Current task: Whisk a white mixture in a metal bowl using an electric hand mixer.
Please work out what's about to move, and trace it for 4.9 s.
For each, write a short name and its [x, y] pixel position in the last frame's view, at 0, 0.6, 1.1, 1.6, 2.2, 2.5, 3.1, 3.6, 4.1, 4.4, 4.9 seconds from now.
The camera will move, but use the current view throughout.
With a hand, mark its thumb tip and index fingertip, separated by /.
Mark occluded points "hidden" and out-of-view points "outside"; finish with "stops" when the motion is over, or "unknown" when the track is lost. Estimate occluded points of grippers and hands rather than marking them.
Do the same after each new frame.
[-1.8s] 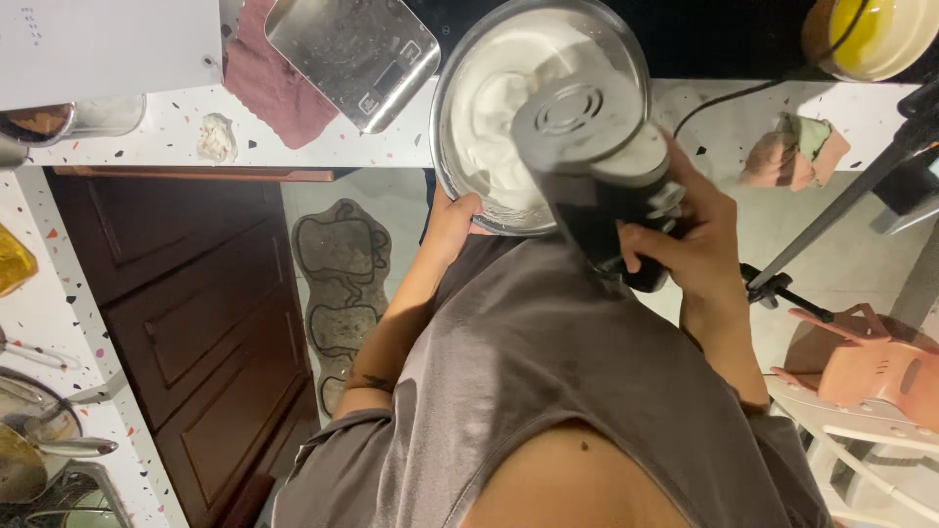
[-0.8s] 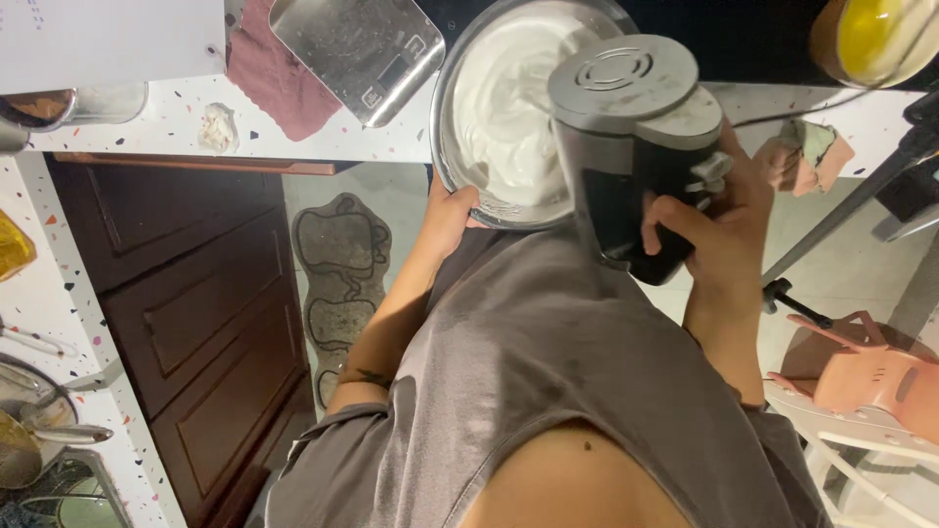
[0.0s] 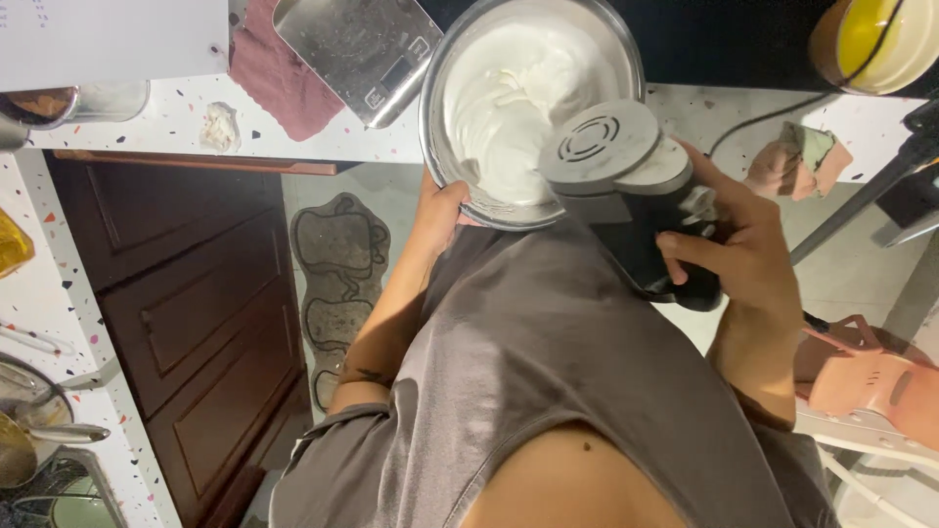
black and silver electric hand mixer: [634, 198] [647, 192] [631, 197] [619, 190] [635, 189] [653, 195] [657, 189] [622, 184] [610, 166] [669, 156] [675, 172]
left hand: [461, 197]/[455, 148] [464, 195]/[452, 146] [464, 196]/[449, 137] [463, 186]/[448, 131] [457, 185]/[446, 129] [456, 187]/[439, 122] [453, 187]/[442, 127] [463, 190]/[430, 123] [460, 181]/[441, 122] [456, 182]/[444, 123] [456, 188]/[449, 133]
right hand: [666, 248]/[667, 148] [679, 245]/[685, 141] [666, 241]/[667, 143] [653, 237]/[654, 136] [669, 239]/[682, 144] [683, 250]/[700, 157] [684, 239]/[710, 153] [655, 223]/[665, 159] [640, 215]/[652, 120] [700, 186]/[713, 102] [713, 204]/[734, 109]

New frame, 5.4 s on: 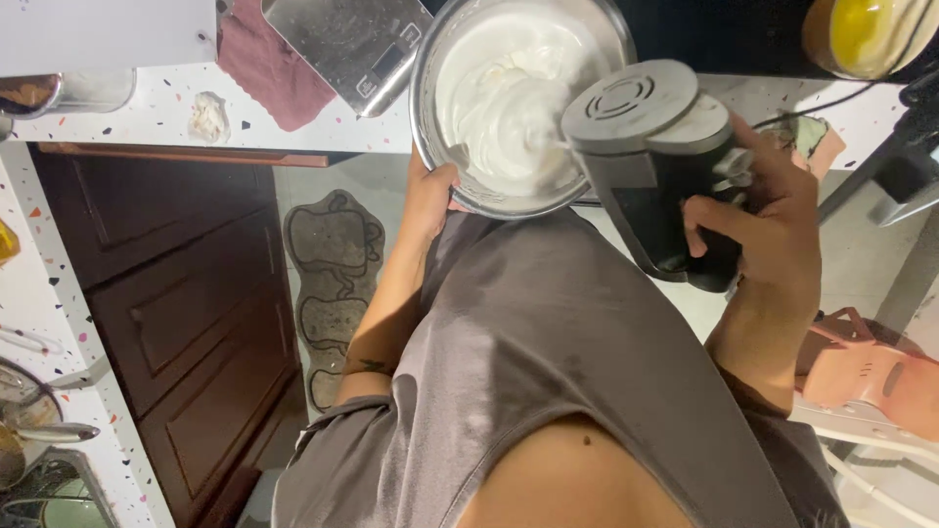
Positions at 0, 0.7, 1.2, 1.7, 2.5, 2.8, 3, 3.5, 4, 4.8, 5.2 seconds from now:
black and silver electric hand mixer: [657, 169] [639, 136] [649, 134] [655, 140] [654, 146] [656, 145] [655, 140] [647, 157] [598, 181] [650, 156] [637, 190]
metal mixing bowl with white mixture: [521, 100] [525, 102] [526, 102] [525, 104] [502, 97] [502, 97] [502, 97] [504, 107] [525, 111] stops
left hand: [449, 180]/[437, 122] [453, 179]/[432, 113] [452, 179]/[432, 112] [449, 177]/[433, 113] [372, 113]/[344, 69] [366, 130]/[371, 106] [407, 150]/[422, 151] [402, 118]/[402, 128] [421, 93]/[418, 114] [425, 90]/[417, 115] [416, 83]/[410, 109]
right hand: [694, 211]/[716, 114] [665, 183]/[695, 79] [680, 175]/[701, 85] [689, 176]/[706, 87] [687, 174]/[694, 94] [689, 176]/[695, 103] [683, 174]/[693, 100] [681, 195]/[701, 107] [638, 230]/[632, 125] [675, 206]/[699, 101] [677, 247]/[671, 145]

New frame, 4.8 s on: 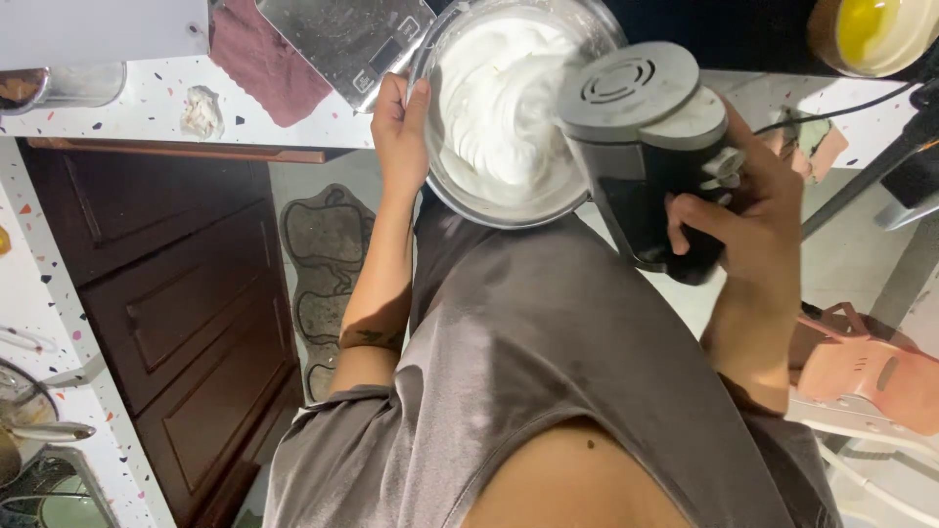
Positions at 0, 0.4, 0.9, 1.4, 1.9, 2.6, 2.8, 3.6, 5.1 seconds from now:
black and silver electric hand mixer: [650, 157] [635, 191] [611, 186] [601, 181] [611, 183] [650, 181] [632, 141] [633, 186] [595, 180]
right hand: [674, 208]/[701, 101] [674, 249]/[671, 146] [651, 243]/[645, 142] [639, 238]/[629, 132] [652, 235]/[646, 130] [691, 231]/[703, 128] [659, 193]/[676, 92] [669, 232]/[671, 132] [631, 240]/[624, 133]

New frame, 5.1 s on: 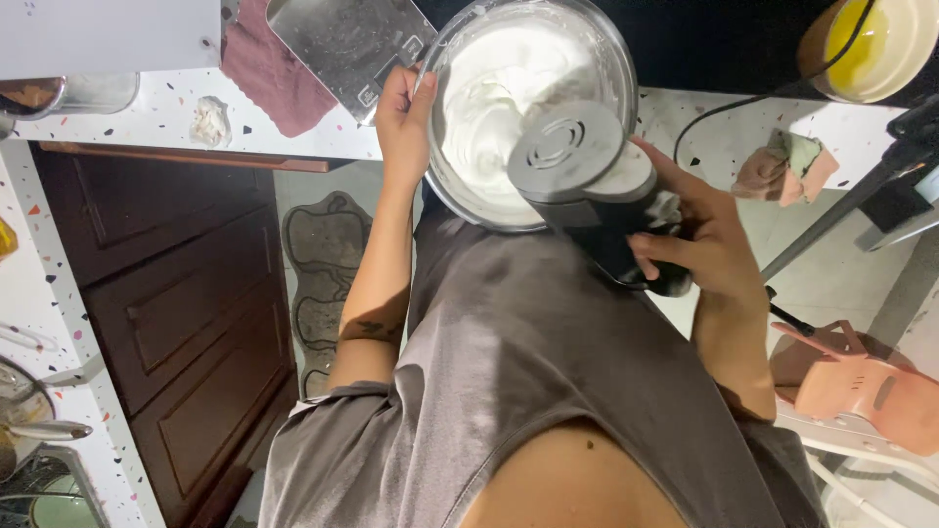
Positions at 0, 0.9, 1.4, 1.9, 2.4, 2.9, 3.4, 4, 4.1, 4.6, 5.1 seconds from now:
black and silver electric hand mixer: [602, 194] [607, 153] [619, 157] [649, 187] [659, 180] [661, 179] [659, 177] [652, 174] stops
metal mixing bowl with white mixture: [528, 113] [523, 116] [520, 119] [514, 121] [510, 121] [516, 111] stops
left hand: [430, 80]/[422, 107] [429, 84]/[420, 108] [432, 83]/[424, 108] [423, 45]/[422, 38] [429, 160]/[423, 168] [376, 122]/[391, 131] [365, 117]/[383, 138] outside/[554, 518] outside/[557, 519] [454, 446]/[530, 354] [320, 119]/[288, 113]
right hand: [636, 252]/[631, 149] [637, 206]/[663, 98] [643, 209]/[668, 105] [685, 230]/[700, 129] [692, 215]/[702, 154] [692, 216]/[703, 159] [688, 210]/[694, 165] [680, 208]/[689, 166] [678, 211]/[689, 160] stops

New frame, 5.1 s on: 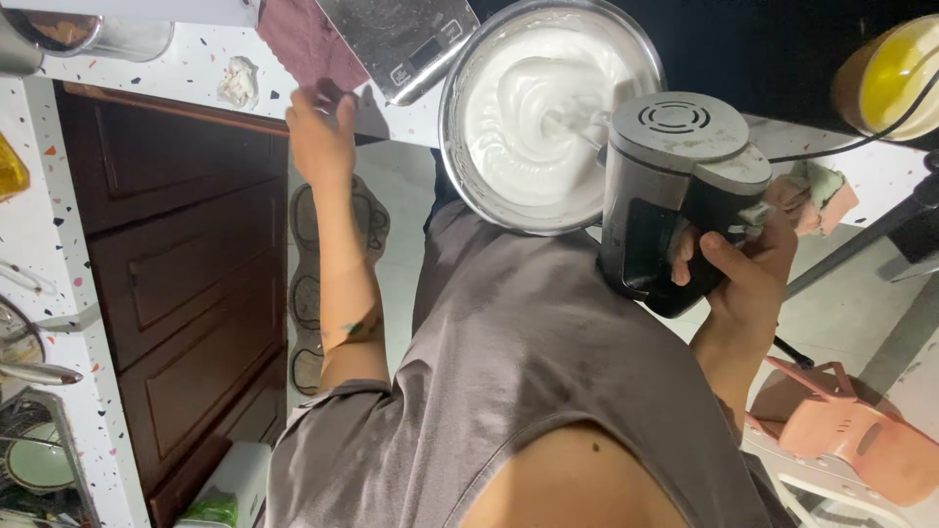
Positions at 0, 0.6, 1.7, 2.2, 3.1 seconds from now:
black and silver electric hand mixer: [682, 198] [685, 198] [698, 206] stops
metal mixing bowl with white mixture: [552, 116] [552, 116] [552, 116] [573, 117] [575, 121]
dusty pink cloth: [310, 47] [303, 22] [325, 33] stops
left hand: [349, 102]/[317, 93] [264, 24]/[280, 22] [430, 136]/[440, 140] [460, 151]/[459, 158] [462, 133]/[461, 133]
right hand: [706, 239]/[724, 185] [707, 235]/[728, 178] [718, 242]/[738, 197] [722, 246]/[738, 205] [719, 249]/[736, 211]

